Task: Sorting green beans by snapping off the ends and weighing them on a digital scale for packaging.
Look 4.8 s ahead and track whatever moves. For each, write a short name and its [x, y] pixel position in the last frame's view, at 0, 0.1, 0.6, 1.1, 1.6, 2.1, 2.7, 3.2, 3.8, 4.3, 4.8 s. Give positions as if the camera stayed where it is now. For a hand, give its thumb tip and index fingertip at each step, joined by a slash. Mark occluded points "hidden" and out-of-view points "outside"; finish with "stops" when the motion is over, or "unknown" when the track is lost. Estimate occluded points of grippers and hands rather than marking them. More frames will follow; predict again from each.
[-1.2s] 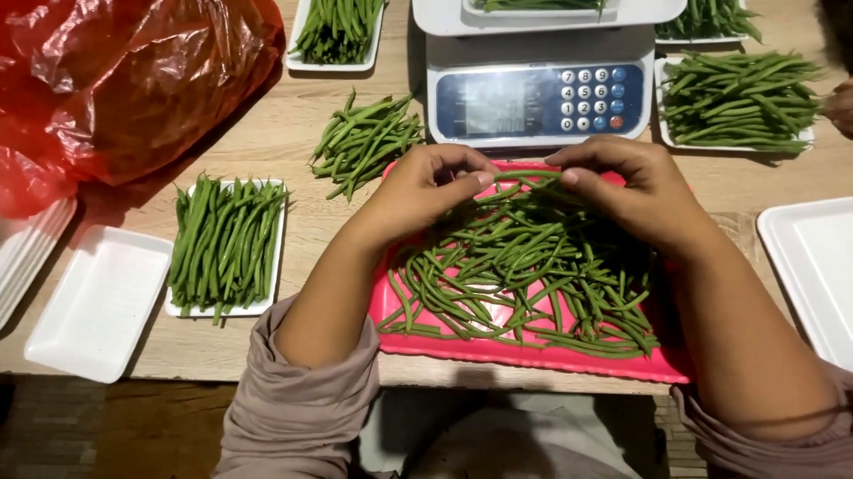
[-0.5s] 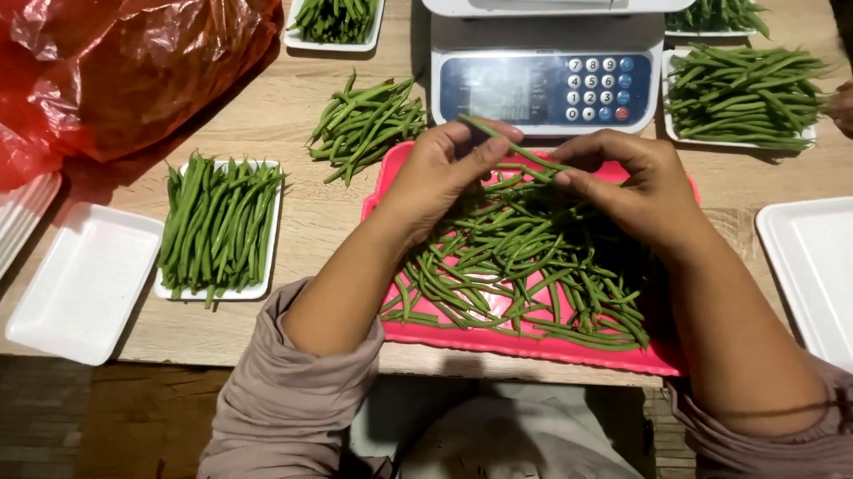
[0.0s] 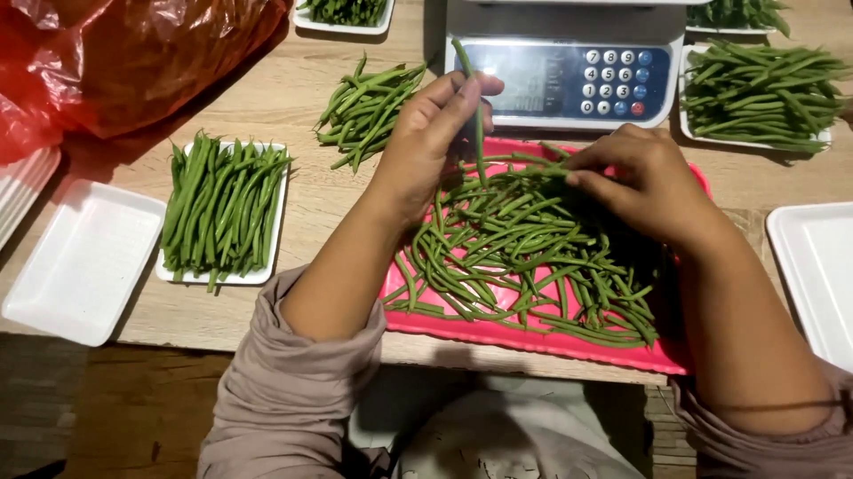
long green bean: [477, 113] [483, 117] [486, 122] [490, 127] [512, 142] [520, 149] [524, 151] [537, 161] [529, 154] [516, 140] [489, 117]
long green bean: hidden hidden hidden [561, 182] [593, 162] [588, 161] [641, 136] [571, 165] [539, 164] [532, 149] [513, 132]
left hand: [478, 86]/[495, 93] [483, 90]/[504, 93] [493, 102]/[506, 103] [497, 107]/[511, 106] [515, 125]/[528, 116] [521, 134]/[537, 125] [524, 141]/[542, 130] [546, 158]/[552, 149] [549, 165]/[546, 144] [540, 150]/[533, 126] [515, 127]/[507, 112]
right hand: [571, 181]/[567, 173] [573, 177]/[569, 168] [553, 224]/[550, 217] [577, 197]/[575, 193] [597, 161]/[583, 163] [599, 159]/[594, 153] [641, 144]/[630, 130] [567, 192]/[580, 144] [542, 187]/[541, 158] [530, 165]/[527, 143] [524, 150]/[517, 135]

